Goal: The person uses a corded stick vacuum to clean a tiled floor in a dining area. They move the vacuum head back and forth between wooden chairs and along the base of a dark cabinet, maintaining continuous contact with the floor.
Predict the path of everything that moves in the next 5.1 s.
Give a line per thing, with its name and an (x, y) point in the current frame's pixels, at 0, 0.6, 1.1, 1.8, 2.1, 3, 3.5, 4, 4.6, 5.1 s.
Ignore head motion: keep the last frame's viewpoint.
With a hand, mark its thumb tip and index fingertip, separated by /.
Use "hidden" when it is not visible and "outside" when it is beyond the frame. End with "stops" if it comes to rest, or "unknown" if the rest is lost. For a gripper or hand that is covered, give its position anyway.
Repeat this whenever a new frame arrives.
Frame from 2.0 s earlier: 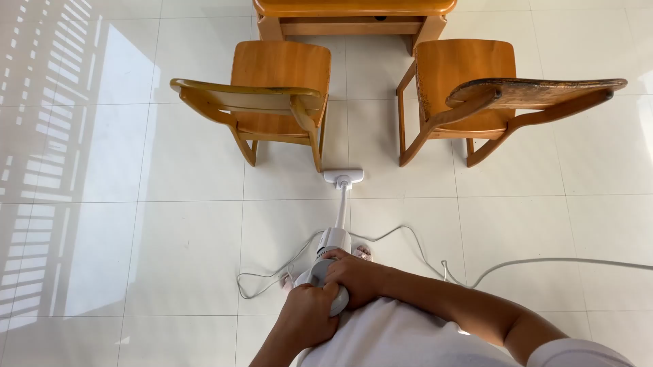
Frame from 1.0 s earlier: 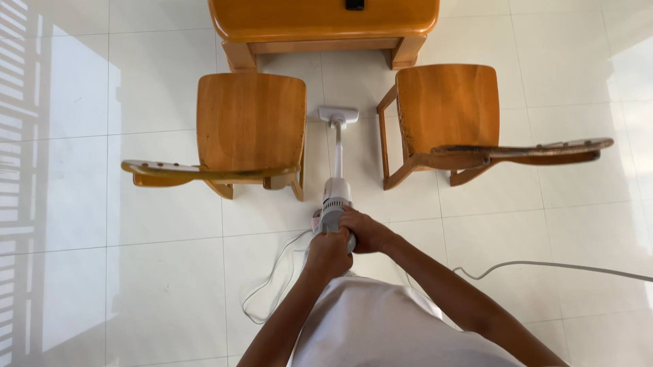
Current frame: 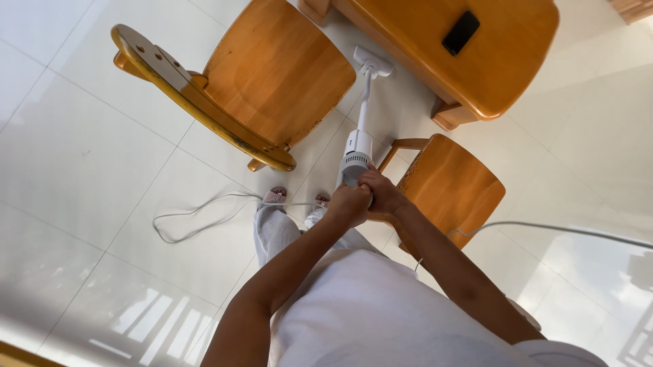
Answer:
white corded stick vacuum: (358, 144) (376, 135) (379, 143) (395, 142) (372, 182) (331, 292) (369, 239) (340, 295) (368, 259) (320, 299)
left hand: (359, 206)/(363, 199) (381, 205)/(381, 194) (374, 213)/(373, 207) (374, 207)/(374, 196) (348, 250)/(347, 238) (306, 361)/(308, 351) (343, 289)/(347, 271) (310, 360)/(314, 336) (346, 316)/(348, 305) outside/(294, 361)
right hand: (359, 201)/(360, 189) (376, 197)/(372, 183) (361, 200)/(366, 188) (377, 201)/(375, 186) (350, 238)/(347, 227) (314, 344)/(317, 344) (357, 272)/(363, 273) (316, 347)/(314, 337) (346, 301)/(348, 294) (293, 351)/(296, 340)

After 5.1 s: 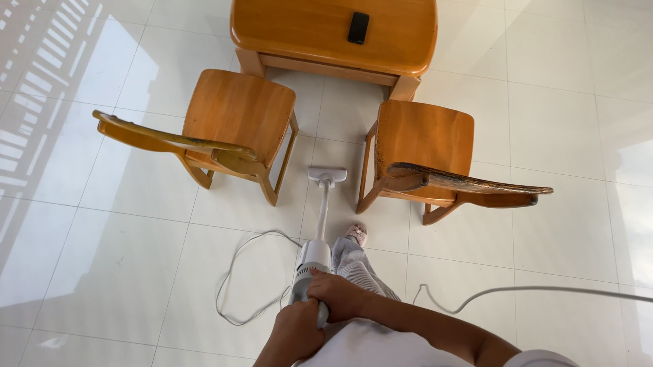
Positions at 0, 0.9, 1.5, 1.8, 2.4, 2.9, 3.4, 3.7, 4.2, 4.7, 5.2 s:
white corded stick vacuum: (315, 253) (320, 261) (332, 232) (286, 289) (316, 270) (377, 328) outside (456, 345) (460, 330) (470, 327) (471, 325)
left hand: (315, 329)/(312, 316) (314, 341)/(309, 332) (329, 298)/(329, 290) outside (330, 347)/(319, 340) outside outside outside outside outside outside
right hand: (314, 315)/(313, 303) (316, 316)/(318, 315) (330, 283)/(332, 278) (276, 348)/(277, 347) (319, 329)/(314, 320) outside outside outside outside outside outside

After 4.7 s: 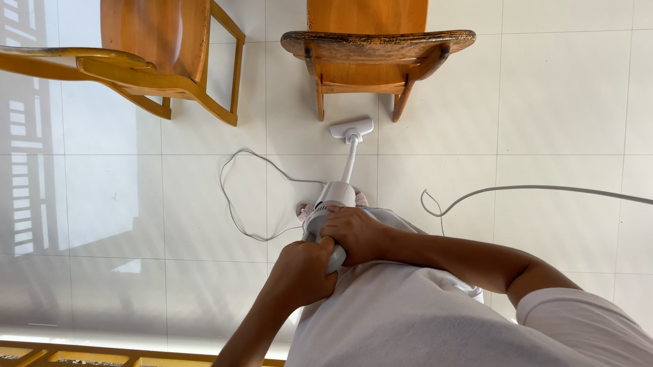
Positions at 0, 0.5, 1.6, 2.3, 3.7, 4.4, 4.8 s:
white corded stick vacuum: (338, 195) (343, 194) (336, 185) (352, 167) (391, 296) (470, 190) (476, 201)
left hand: (328, 272)/(323, 262) (340, 272)/(334, 263) (335, 262)/(329, 251) (352, 236)/(350, 227) (373, 366)/(369, 361) (466, 256)/(463, 249) (493, 278)/(477, 271)
right hand: (330, 249)/(332, 244) (331, 257)/(335, 245) (334, 248)/(328, 237) (361, 222)/(348, 213) (371, 348)/(379, 336) (467, 247)/(460, 238) (475, 263)/(464, 254)

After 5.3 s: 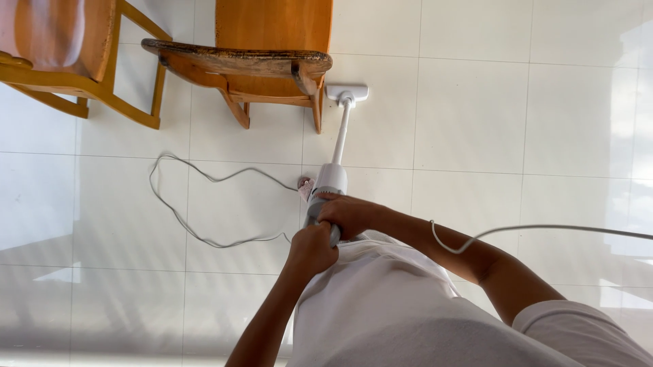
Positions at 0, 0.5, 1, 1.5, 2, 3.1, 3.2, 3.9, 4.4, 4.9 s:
white corded stick vacuum: (332, 177) (332, 107) (352, 95) (379, 46) (387, 22) outside outside outside outside outside
left hand: (331, 245)/(326, 239) (337, 163)/(335, 158) (362, 155)/(355, 153) (399, 98)/(391, 96) (403, 75)/(394, 76) outside outside outside outside outside
right hand: (336, 237)/(324, 228) (342, 158)/(329, 150) (359, 155)/(346, 150) (390, 98)/(375, 96) (395, 80)/(375, 77) outside outside outside outside outside

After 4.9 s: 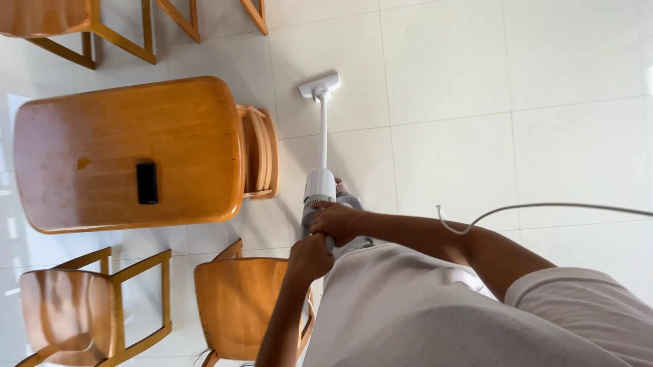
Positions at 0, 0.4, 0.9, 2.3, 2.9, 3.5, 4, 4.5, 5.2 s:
white corded stick vacuum: (320, 185) (316, 178) (335, 124) (405, 34) (403, 6) (378, 118) (402, 289) (402, 182) outside
left hand: (324, 255)/(324, 253) (305, 255)/(304, 253) (339, 190)/(339, 193) (425, 100)/(418, 93) (424, 62)/(420, 57) (402, 181)/(396, 179) outside (416, 259)/(411, 254) (431, 49)/(425, 45)
right hand: (331, 240)/(320, 241) (318, 244)/(307, 240) (350, 185)/(335, 175) (423, 101)/(412, 90) (424, 66)/(410, 53) (397, 179)/(388, 171) outside (417, 240)/(416, 240) (422, 53)/(411, 49)

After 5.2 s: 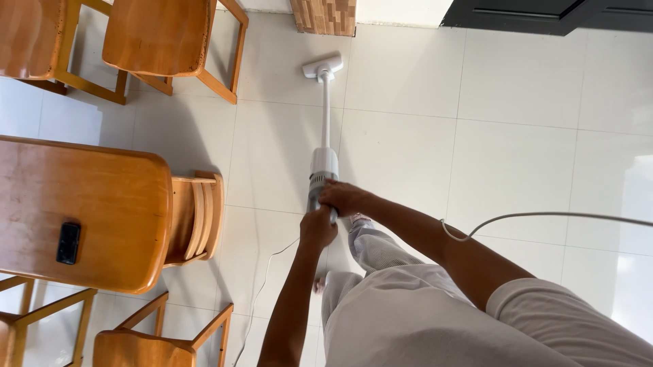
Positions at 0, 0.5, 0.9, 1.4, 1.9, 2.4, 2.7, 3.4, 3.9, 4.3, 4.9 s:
white corded stick vacuum: (324, 163) (331, 197) (341, 117) (353, 87) (375, 66) (403, 66) (402, 116) (427, 320) (447, 221) (471, 149) (442, 156)
left hand: (331, 224)/(327, 218) (327, 270)/(320, 266) (344, 178)/(340, 174) (341, 142)/(340, 142) (368, 118)/(370, 123) (426, 113)/(413, 117) (430, 171)/(419, 170) outside (477, 294)/(479, 301) (501, 224)/(501, 219) (464, 217)/(464, 213)
right hand: (334, 212)/(324, 208) (330, 265)/(318, 254) (350, 173)/(339, 166) (352, 148)/(340, 139) (372, 125)/(371, 122) (420, 120)/(404, 116) (424, 172)/(409, 166) outside (481, 275)/(476, 269) (503, 202)/(505, 195) (465, 209)/(460, 203)

